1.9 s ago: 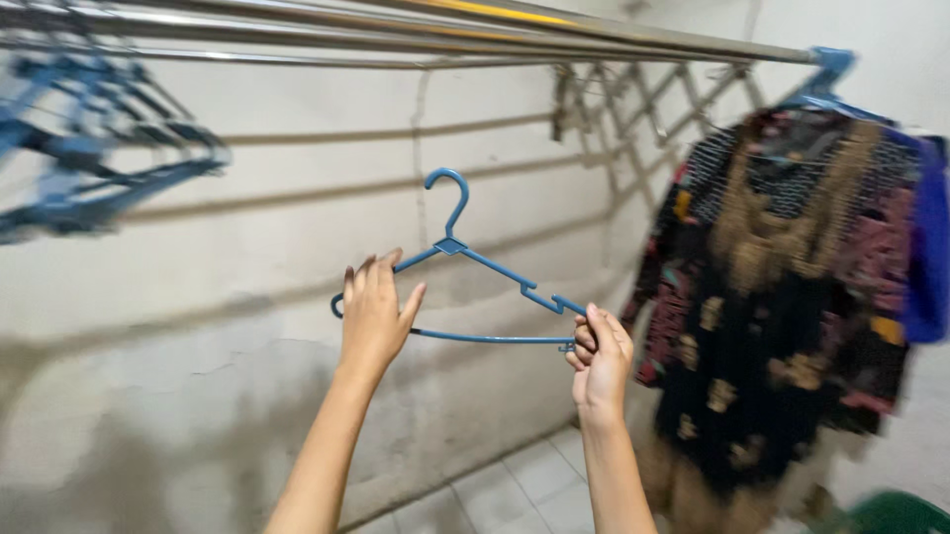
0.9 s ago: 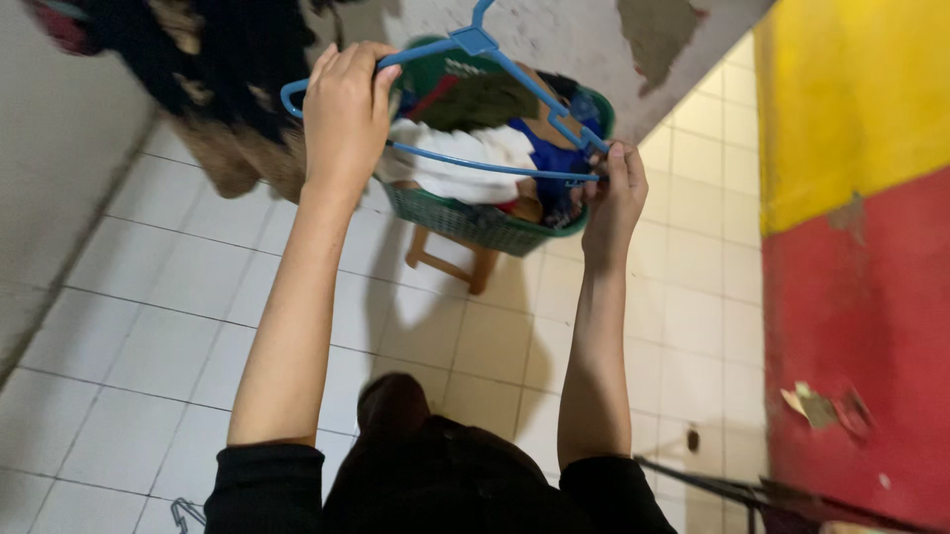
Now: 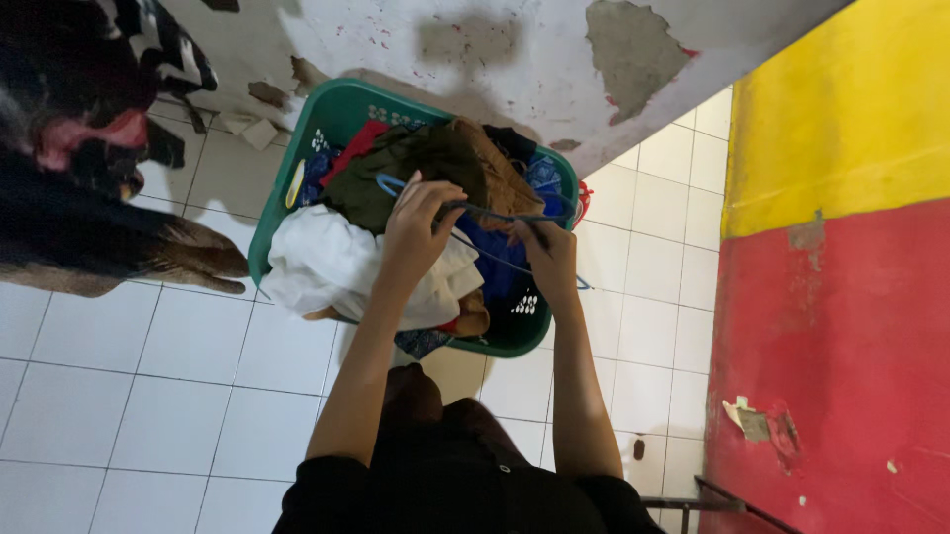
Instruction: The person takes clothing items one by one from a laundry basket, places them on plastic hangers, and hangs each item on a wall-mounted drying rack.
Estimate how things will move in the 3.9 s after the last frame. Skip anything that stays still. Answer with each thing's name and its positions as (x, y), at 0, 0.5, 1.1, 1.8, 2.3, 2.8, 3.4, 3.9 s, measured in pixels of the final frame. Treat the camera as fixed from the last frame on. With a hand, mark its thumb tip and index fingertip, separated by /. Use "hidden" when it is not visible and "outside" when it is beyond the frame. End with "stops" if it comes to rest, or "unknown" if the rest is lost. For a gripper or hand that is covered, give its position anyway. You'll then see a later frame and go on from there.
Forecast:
blue plastic hanger: (482, 225) (496, 156) (480, 142) (450, 173) outside (512, 68) outside (570, 12)
white shirt: (349, 267) (354, 262) (349, 239) (410, 174) (362, 138) (405, 186) (442, 168) (442, 160)
left hand: (460, 206)/(461, 198) (465, 259)/(431, 225) (409, 206)/(407, 196) (376, 53)/(380, 43) outside (249, 154)/(248, 153) (189, 77)/(191, 77) (262, 86)/(276, 60)
right hand: (520, 225)/(514, 232) (531, 151)/(527, 154) (505, 132)/(492, 123) (420, 183)/(407, 137) (521, 41)/(530, 13) (522, 91)/(524, 76) (623, 22)/(638, 4) (577, 50)/(581, 41)

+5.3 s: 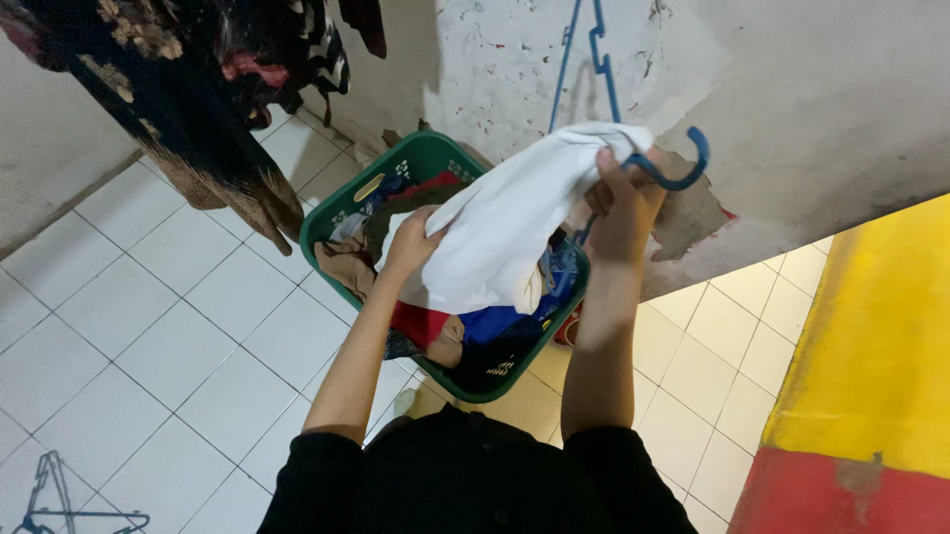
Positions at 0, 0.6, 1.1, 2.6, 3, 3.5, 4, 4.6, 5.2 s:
blue plastic hanger: (601, 122) (662, 177) (637, 157) (615, 146) (638, 153) (727, 153) (734, 166) (616, 180) (558, 170)
white shirt: (497, 223) (460, 211) (429, 200) (518, 246) (538, 243) (539, 240) (525, 231) (476, 236) (458, 253)
left hand: (446, 228)/(443, 207) (249, 109)/(259, 114) (251, 33)/(265, 7) (519, 266)/(521, 263) (497, 257)/(488, 252) (445, 237)/(433, 215) (378, 190)/(390, 179) (354, 136)/(349, 122) (475, 184)/(473, 163)
right hand: (604, 156)/(620, 162) (667, 165)/(670, 183) (650, 167)/(658, 178) (646, 184)/(642, 175) (679, 193)/(666, 181) (753, 185)/(736, 182) (763, 182)/(745, 183) (623, 174)/(623, 187) (544, 188)/(554, 169)

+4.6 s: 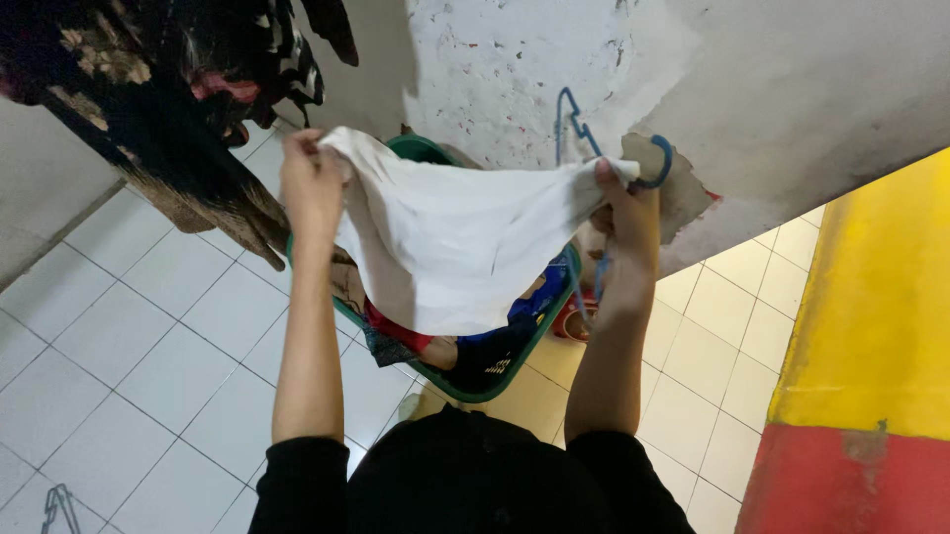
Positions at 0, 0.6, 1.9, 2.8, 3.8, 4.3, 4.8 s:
blue plastic hanger: (597, 171) (536, 165) (650, 127) (646, 130) (477, 189) (452, 262) (460, 268)
white shirt: (460, 237) (443, 256) (431, 272) (435, 270) (424, 248) (430, 258) (425, 257)
left hand: (329, 146)/(323, 133) (454, 185)/(451, 165) (421, 209)/(425, 199) (428, 207)/(426, 198) (331, 180)/(325, 178) (386, 265)/(345, 257) (379, 285)/(368, 271)
right hand: (603, 164)/(604, 177) (523, 184)/(532, 165) (693, 179)/(672, 172) (662, 172)/(642, 166) (486, 201)/(491, 193) (447, 292)/(454, 284) (463, 291)/(451, 284)

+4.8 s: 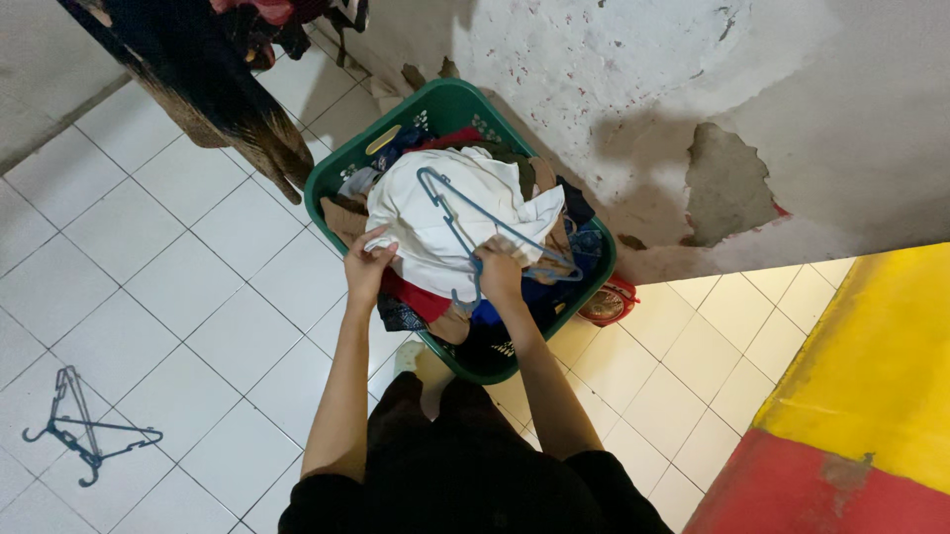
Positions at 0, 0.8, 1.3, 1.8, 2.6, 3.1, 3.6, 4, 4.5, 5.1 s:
blue plastic hanger: (484, 237) (524, 164) (525, 154) (624, 136) (462, 174) (476, 180) (599, 136) (600, 46) outside (879, 212)
white shirt: (450, 220) (445, 220) (448, 230) (460, 239) (431, 219) (451, 209) (443, 187) (516, 251) (736, 246) (642, 243)
left hand: (397, 243)/(387, 225) (360, 203)/(354, 192) (354, 193)/(356, 185) (446, 136)/(440, 134) (322, 36)/(334, 45) (299, 64)/(291, 66) outside (686, 142)/(711, 105) (531, 227)/(534, 210) (614, 143)/(636, 146)
right hand: (483, 262)/(472, 252) (530, 191)/(537, 187) (540, 179)/(548, 177) (677, 225)/(638, 215) (502, 185)/(491, 206) (520, 161)/(526, 183) (695, 147)/(670, 174) (601, 165)/(635, 139) outside (853, 212)/(885, 183)

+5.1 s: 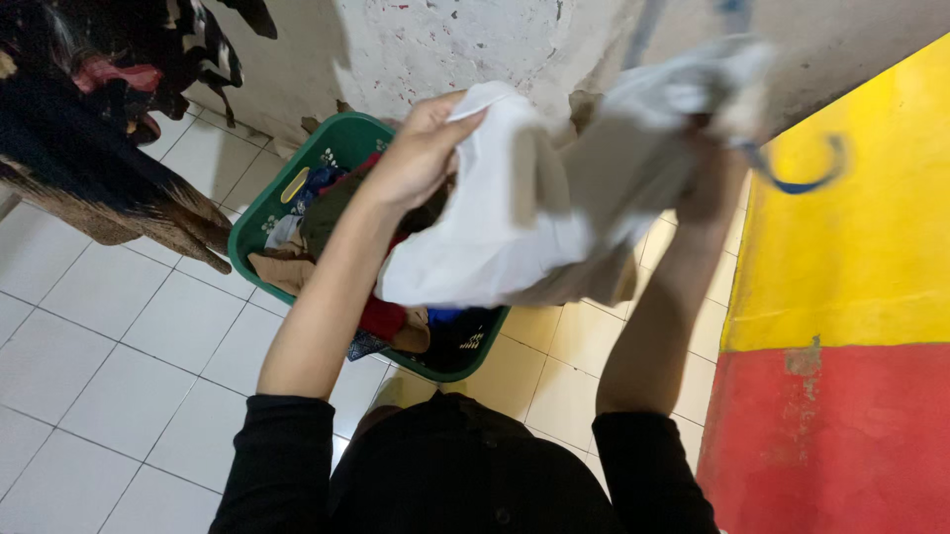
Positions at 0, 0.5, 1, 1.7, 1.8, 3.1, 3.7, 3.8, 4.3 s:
blue plastic hanger: (712, 119) (614, 119) (584, 103) (598, 103) (604, 101) (656, 143) (456, 152) (437, 158) (459, 131)
white shirt: (542, 200) (484, 211) (507, 217) (504, 234) (506, 229) (402, 231) (414, 240) (405, 230) (402, 223)
left hand: (482, 119)/(502, 117) (456, 98)/(467, 102) (496, 245)/(487, 210) (494, 257)/(473, 238) (483, 255)/(474, 238) (400, 150)/(395, 140) (388, 122)/(394, 129) (322, 98)/(334, 108) (333, 99)/(345, 110)
right hand: (695, 124)/(709, 95) (611, 139)/(609, 129) (601, 151)/(590, 133) (608, 132)/(597, 125) (615, 136)/(605, 125) (706, 187)/(659, 169) (541, 173)/(495, 200) (502, 168)/(471, 197) (536, 159)/(506, 185)

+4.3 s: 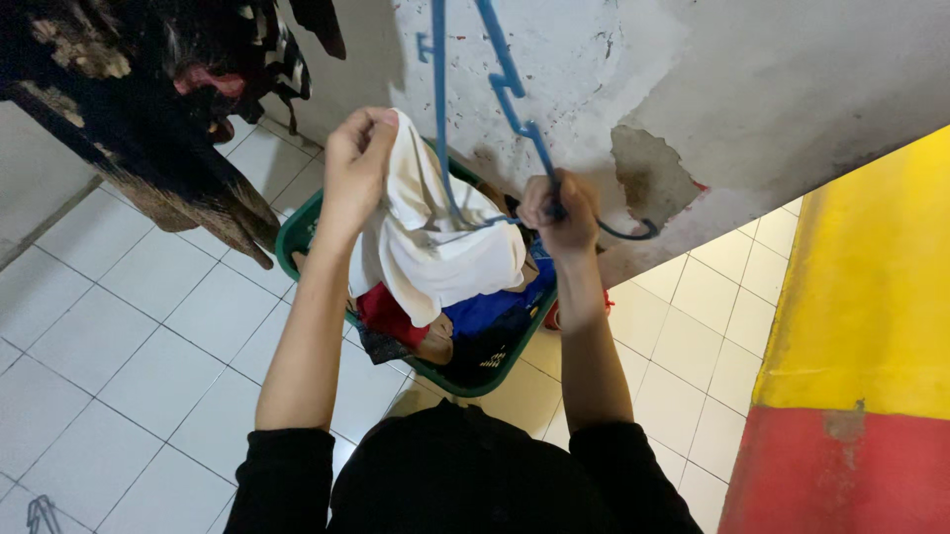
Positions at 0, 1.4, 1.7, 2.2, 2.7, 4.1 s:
blue plastic hanger: (502, 156) (501, 155) (539, 131) (524, 148) (457, 189) (468, 146)
white shirt: (438, 237) (457, 236) (467, 218) (471, 222) (423, 250) (417, 233)
left hand: (388, 117)/(398, 127) (374, 158)/(335, 124) (389, 172)/(345, 136) (400, 151)/(383, 151) (348, 141)/(331, 124) (334, 150)/(326, 128)
right hand: (574, 188)/(542, 210) (541, 117)/(538, 119) (603, 96)/(592, 100) (588, 140)/(583, 141) (487, 178)/(487, 184) (504, 129)/(505, 132)

